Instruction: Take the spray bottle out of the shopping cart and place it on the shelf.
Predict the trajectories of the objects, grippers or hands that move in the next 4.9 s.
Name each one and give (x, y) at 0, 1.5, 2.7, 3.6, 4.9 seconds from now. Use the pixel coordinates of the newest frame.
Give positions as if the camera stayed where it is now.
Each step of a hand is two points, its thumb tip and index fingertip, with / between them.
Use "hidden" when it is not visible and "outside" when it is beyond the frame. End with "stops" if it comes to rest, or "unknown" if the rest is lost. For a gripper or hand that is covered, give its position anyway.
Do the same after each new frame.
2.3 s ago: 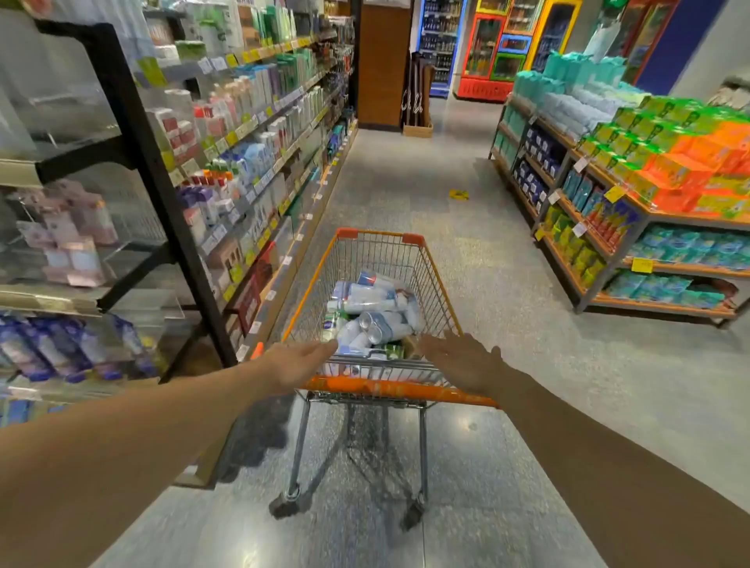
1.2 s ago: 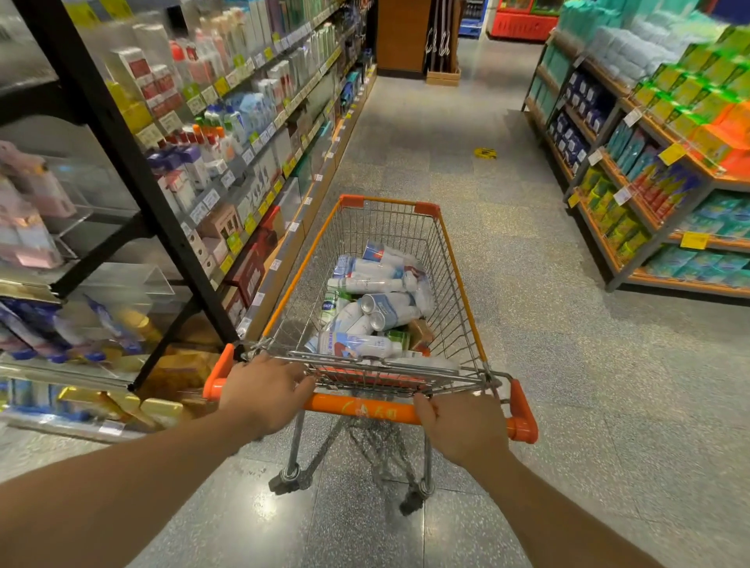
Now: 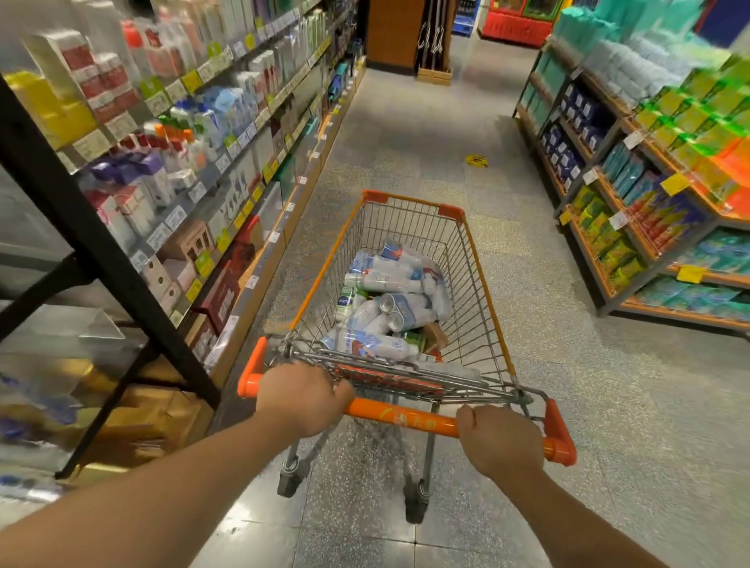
orange-trimmed shopping cart: (401, 316) (400, 204) (371, 149) (377, 140) (373, 159)
left hand: (346, 378)/(309, 398) (353, 229)/(333, 242) (339, 158)/(320, 170) (343, 144)/(336, 156) (345, 125)/(348, 135)
right hand: (466, 400)/(475, 434) (437, 242)/(448, 265) (404, 169)/(411, 187) (399, 152)/(409, 170) (389, 149)/(389, 155)

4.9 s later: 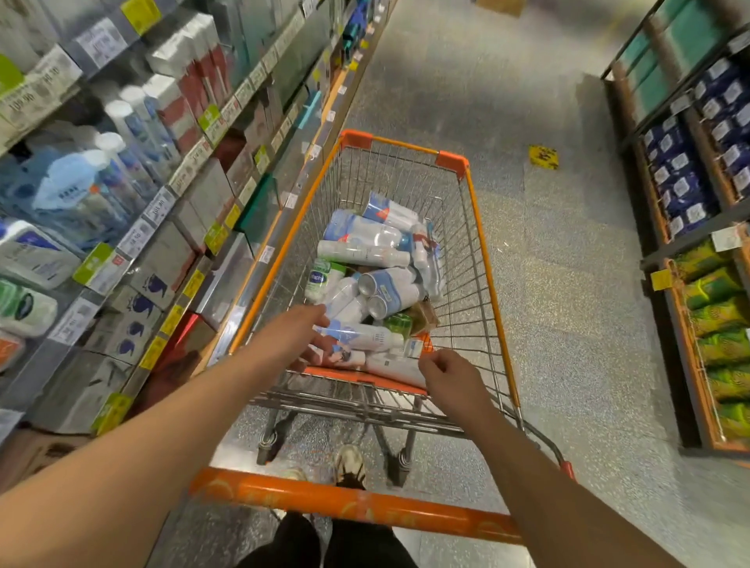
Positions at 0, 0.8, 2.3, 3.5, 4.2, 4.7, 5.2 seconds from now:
wrapped large and mini spray bottle pack: (357, 340) (344, 343) (347, 286) hidden hidden hidden hidden
left hand: (322, 306)/(328, 327) (328, 293)/(338, 319) (382, 311)/(364, 252) unknown
right hand: (422, 357)/(420, 366) (375, 347)/(383, 341) (368, 288)/(381, 243) unknown

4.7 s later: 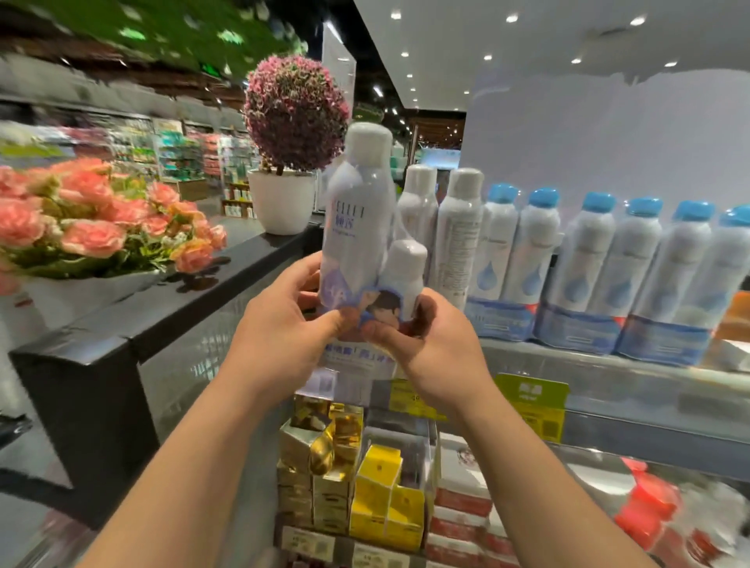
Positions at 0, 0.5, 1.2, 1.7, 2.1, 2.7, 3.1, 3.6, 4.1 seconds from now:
wrapped large and mini spray bottle pack: (366, 252) (345, 251) (346, 263) (352, 258) stops
left hand: (359, 312)/(348, 256) (341, 291)/(329, 251) (336, 318)/(317, 289) (344, 309)/(321, 281) (343, 304)/(323, 281) (339, 302)/(298, 261) (337, 323)/(301, 284) (361, 411)/(340, 359) outside
right hand: (360, 326)/(378, 303) (347, 307)/(364, 293) (353, 317)/(381, 290) (367, 312)/(376, 323) (368, 308)/(370, 318) (372, 304)/(370, 317) (372, 328)/(365, 326) (425, 434)/(412, 428) outside

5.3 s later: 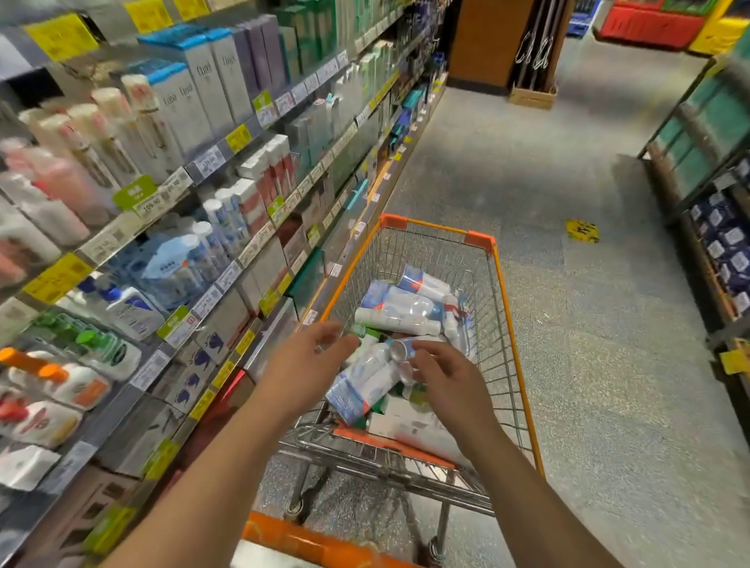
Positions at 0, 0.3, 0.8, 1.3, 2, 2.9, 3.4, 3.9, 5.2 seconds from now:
wrapped large and mini spray bottle pack: (455, 328) (455, 328) (455, 328) (455, 328) (457, 326) (452, 317) (412, 315) (356, 320) hidden
left hand: (352, 333)/(341, 320) (348, 325)/(344, 317) (373, 318)/(369, 316) (408, 323)/(408, 324) (397, 331)/(393, 332) (395, 322)/(397, 316) (397, 311)/(388, 278) (375, 307)/(359, 281) unknown
right hand: (419, 354)/(409, 346) (422, 353)/(414, 349) (440, 360)/(438, 363) (452, 357)/(449, 359) (462, 351)/(459, 351) (472, 336)/(473, 352) (428, 282)/(429, 279) (349, 257)/(350, 248) unknown

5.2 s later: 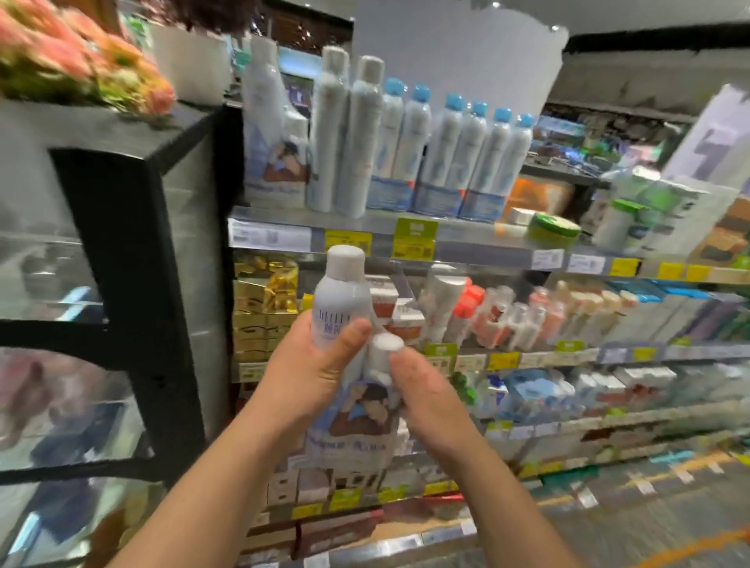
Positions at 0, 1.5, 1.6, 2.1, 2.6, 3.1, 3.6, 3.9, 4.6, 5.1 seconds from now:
wrapped large and mini spray bottle pack: (352, 369) (287, 91) (280, 99) (276, 132) (272, 126) (269, 130) (271, 138) stops
left hand: (373, 316)/(368, 316) (279, 146)/(280, 100) (271, 155)/(273, 107) (265, 160)/(258, 123) (257, 165)/(244, 130) (257, 172)/(237, 134) (279, 195)/(230, 156) (297, 216)/(244, 180) (365, 346)/(326, 301) (520, 470)/(489, 417)
right hand: (390, 352)/(367, 351) (295, 133)/(296, 113) (283, 143)/(290, 120) (275, 168)/(284, 145) (277, 188)/(290, 144) (278, 190)/(291, 145) (301, 187)/(319, 157) (327, 196)/(336, 174) (390, 341)/(392, 317) (582, 502)/(590, 475)

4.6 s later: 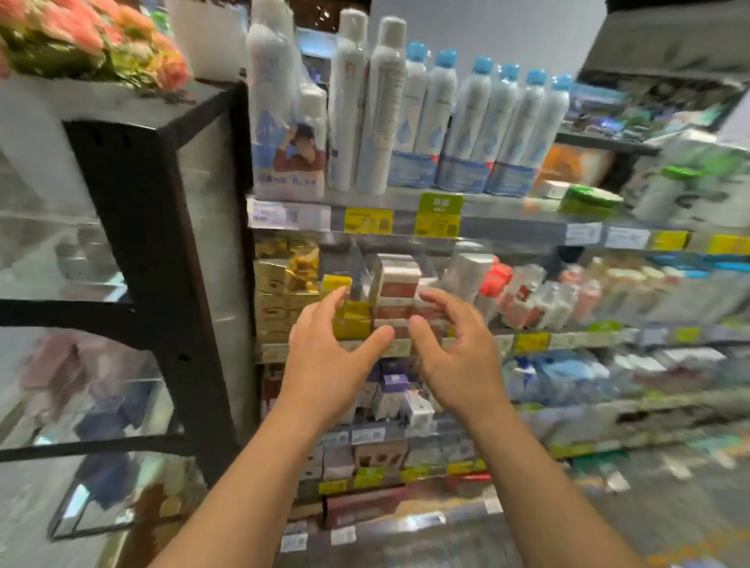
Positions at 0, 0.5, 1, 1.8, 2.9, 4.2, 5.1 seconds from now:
tall white spray can: hidden hidden hidden outside outside (697, 365) (374, 120)
left hand: (388, 324)/(345, 279) (554, 453)/(519, 399) outside/(727, 536) outside outside (728, 296)/(678, 327) (358, 144)/(362, 111)
right hand: (413, 319)/(415, 294) (623, 488)/(634, 460) outside outside outside (678, 397)/(638, 388) (356, 192)/(378, 164)

